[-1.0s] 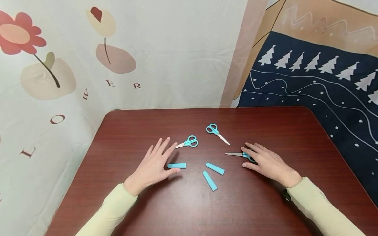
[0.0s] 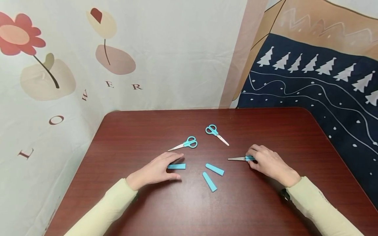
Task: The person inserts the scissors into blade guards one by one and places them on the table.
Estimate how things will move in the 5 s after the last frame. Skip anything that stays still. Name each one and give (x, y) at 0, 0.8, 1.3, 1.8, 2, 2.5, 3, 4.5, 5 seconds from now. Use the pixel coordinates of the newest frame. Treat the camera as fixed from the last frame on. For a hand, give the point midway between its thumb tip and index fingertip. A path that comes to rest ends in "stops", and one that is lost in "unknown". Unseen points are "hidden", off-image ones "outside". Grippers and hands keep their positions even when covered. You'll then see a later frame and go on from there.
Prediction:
blue-handled scissors: (246, 159) (247, 159) (247, 159) (246, 156) (243, 155) (237, 154) (232, 153) (216, 159) (213, 159)
blue blade guard: (177, 167) (177, 167) (177, 167) (177, 165) (178, 163) (177, 161) (176, 159) (184, 158) (186, 158)
left hand: (176, 167) (175, 168) (174, 170) (174, 168) (176, 166) (176, 163) (175, 161) (184, 160) (185, 161)
right hand: (244, 161) (244, 161) (245, 161) (244, 159) (241, 158) (234, 158) (228, 157) (212, 162) (211, 162)

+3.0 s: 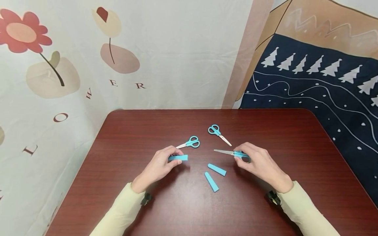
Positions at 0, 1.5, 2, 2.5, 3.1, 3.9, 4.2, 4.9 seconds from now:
blue-handled scissors: (234, 153) (218, 159) (216, 160) (215, 160) (213, 160) stops
blue blade guard: (178, 158) (187, 158) (189, 158) (190, 159) (191, 160) (194, 161) stops
left hand: (177, 160) (186, 160) (188, 161) (189, 161) (190, 162) (193, 163) stops
right hand: (230, 157) (214, 162) (213, 162) (211, 163) (209, 163) stops

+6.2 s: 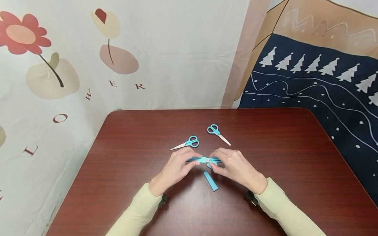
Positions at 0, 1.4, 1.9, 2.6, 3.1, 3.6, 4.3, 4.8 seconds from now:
blue-handled scissors: (210, 160) (209, 161) (209, 161) (210, 162) (210, 163) (205, 157) (180, 142) (175, 135)
blue blade guard: (197, 160) (198, 160) (199, 161) (199, 162) (200, 163) (192, 158) (169, 144) (165, 136)
left hand: (196, 161) (196, 162) (198, 163) (198, 163) (199, 165) (191, 159) (169, 146) (163, 138)
right hand: (206, 163) (205, 163) (204, 163) (204, 164) (205, 164) (203, 159) (217, 153) (222, 154)

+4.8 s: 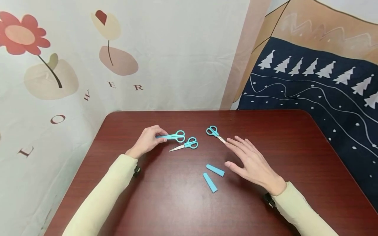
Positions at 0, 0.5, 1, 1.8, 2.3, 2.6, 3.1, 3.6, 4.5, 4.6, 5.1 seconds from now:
blue-handled scissors: (185, 145) (185, 145) (185, 145) (185, 145) (185, 145) (185, 145) (187, 146) (194, 148) (211, 146) (214, 146) (226, 148)
left hand: (162, 139) (164, 137) (164, 138) (159, 140) (152, 151) (146, 157) (146, 162) (153, 164) (181, 174) (184, 176) (200, 185)
right hand: (221, 155) (222, 154) (221, 155) (199, 149) (187, 148) (183, 149) (185, 151) (192, 150) (208, 148) (211, 148) (223, 149)

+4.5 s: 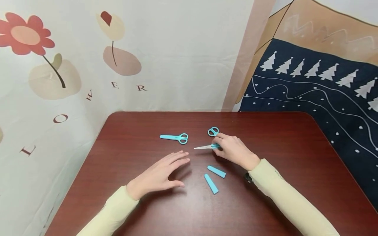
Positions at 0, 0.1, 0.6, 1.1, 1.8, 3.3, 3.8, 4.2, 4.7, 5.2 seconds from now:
blue-handled scissors: (212, 147) (215, 147) (227, 149) (234, 151) (237, 152) (233, 158) (228, 159) (226, 161) (223, 161) (220, 161)
blue blade guard: (211, 184) (211, 184) (211, 184) (211, 184) (211, 185) (198, 166) (194, 160) stops
left hand: (182, 174) (185, 176) (201, 185) (206, 190) (205, 189) (194, 168) (190, 162) stops
right hand: (209, 149) (212, 149) (224, 150) (231, 153) (234, 154) (230, 160) (225, 163) (223, 164) (220, 164) (218, 164)

